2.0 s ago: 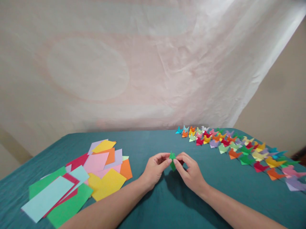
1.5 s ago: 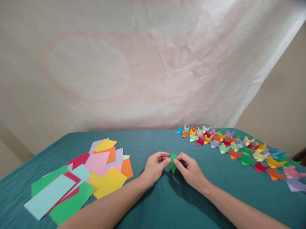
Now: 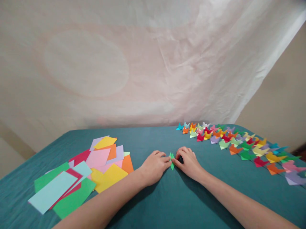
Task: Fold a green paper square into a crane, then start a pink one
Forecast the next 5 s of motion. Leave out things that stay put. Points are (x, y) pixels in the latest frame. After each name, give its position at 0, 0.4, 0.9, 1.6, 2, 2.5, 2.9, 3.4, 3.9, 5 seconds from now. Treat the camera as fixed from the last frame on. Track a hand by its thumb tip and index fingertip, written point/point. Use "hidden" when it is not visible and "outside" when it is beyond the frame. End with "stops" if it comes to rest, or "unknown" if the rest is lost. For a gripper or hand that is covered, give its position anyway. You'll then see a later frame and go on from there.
left hand: (167, 167)/(174, 165) (157, 170)/(174, 173) (157, 172)/(172, 171) (170, 165)/(173, 164) (170, 163)/(171, 164) (170, 160)/(169, 161) (171, 160)/(169, 161) (171, 159)/(168, 161) (170, 161)/(172, 156) (168, 170)/(175, 162)

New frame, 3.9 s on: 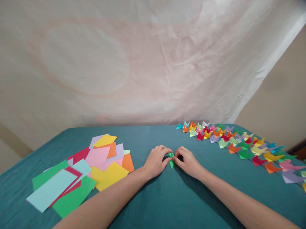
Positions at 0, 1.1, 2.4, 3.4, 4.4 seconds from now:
left hand: (171, 159)/(172, 155) (168, 168)/(175, 161) (169, 166)/(174, 161) (169, 165)/(173, 161) (169, 164)/(172, 162)
right hand: (174, 158)/(176, 160) (175, 158)/(176, 160) (182, 167)/(173, 162) stops

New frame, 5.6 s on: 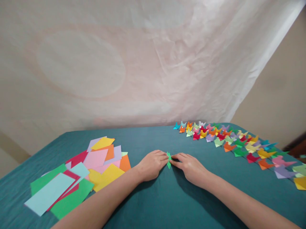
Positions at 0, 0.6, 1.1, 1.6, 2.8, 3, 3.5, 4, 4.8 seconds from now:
left hand: (165, 166)/(171, 162) (164, 161)/(172, 159) (164, 160)/(170, 155) (166, 164)/(168, 162) (168, 162)/(166, 160) (168, 162)/(167, 161) (166, 163)/(166, 146) (169, 165)/(171, 158) (165, 161)/(172, 157)
right hand: (179, 166)/(168, 162) (178, 165)/(169, 163) (179, 165)/(169, 163) (179, 166)/(169, 163) (178, 162)/(173, 160) (176, 163)/(172, 160) (176, 165)/(170, 158) (173, 168)/(170, 163) (176, 160)/(177, 163)

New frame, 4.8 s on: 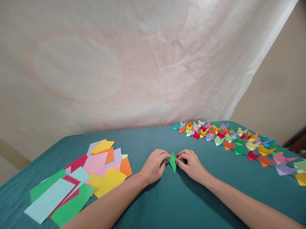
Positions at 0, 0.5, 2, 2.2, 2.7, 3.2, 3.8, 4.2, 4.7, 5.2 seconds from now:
left hand: (165, 162)/(172, 158) (167, 168)/(175, 165) (169, 165)/(173, 165) (169, 165)/(173, 164) (167, 168)/(177, 162) (167, 169)/(176, 163) (168, 170)/(176, 162) (168, 169)/(175, 163) (172, 174)/(175, 163) (173, 174)/(175, 164)
right hand: (177, 160)/(178, 163) (179, 161)/(176, 159) (176, 161)/(177, 164) (176, 160)/(177, 164) (177, 160)/(178, 164) (176, 161)/(178, 163) (181, 162)/(175, 162) (182, 165)/(174, 163) (180, 167)/(175, 164) (181, 167)/(175, 164)

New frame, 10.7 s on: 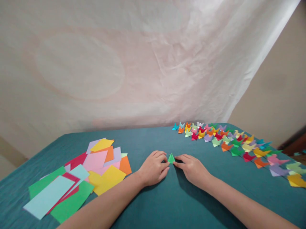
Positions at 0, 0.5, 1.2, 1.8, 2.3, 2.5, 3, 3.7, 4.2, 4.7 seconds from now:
partly folded green paper crane: (171, 159) (171, 159) (170, 160) (170, 165) stops
left hand: (169, 168)/(171, 167) (167, 164)/(168, 157) (168, 166)/(168, 158) (168, 166)/(170, 166) (167, 166)/(169, 166) (167, 165)/(168, 166) (167, 166)/(168, 165) (168, 170)/(169, 164) (169, 168)/(170, 164) (171, 165)/(170, 167)
right hand: (181, 165)/(172, 164) (176, 159)/(173, 158) (173, 163)/(173, 162) (171, 168)/(170, 166) (169, 174)/(169, 164) (169, 175)/(168, 162) (171, 167)/(170, 165) (171, 165)/(172, 167) (173, 163)/(170, 161) (172, 163)/(172, 165)

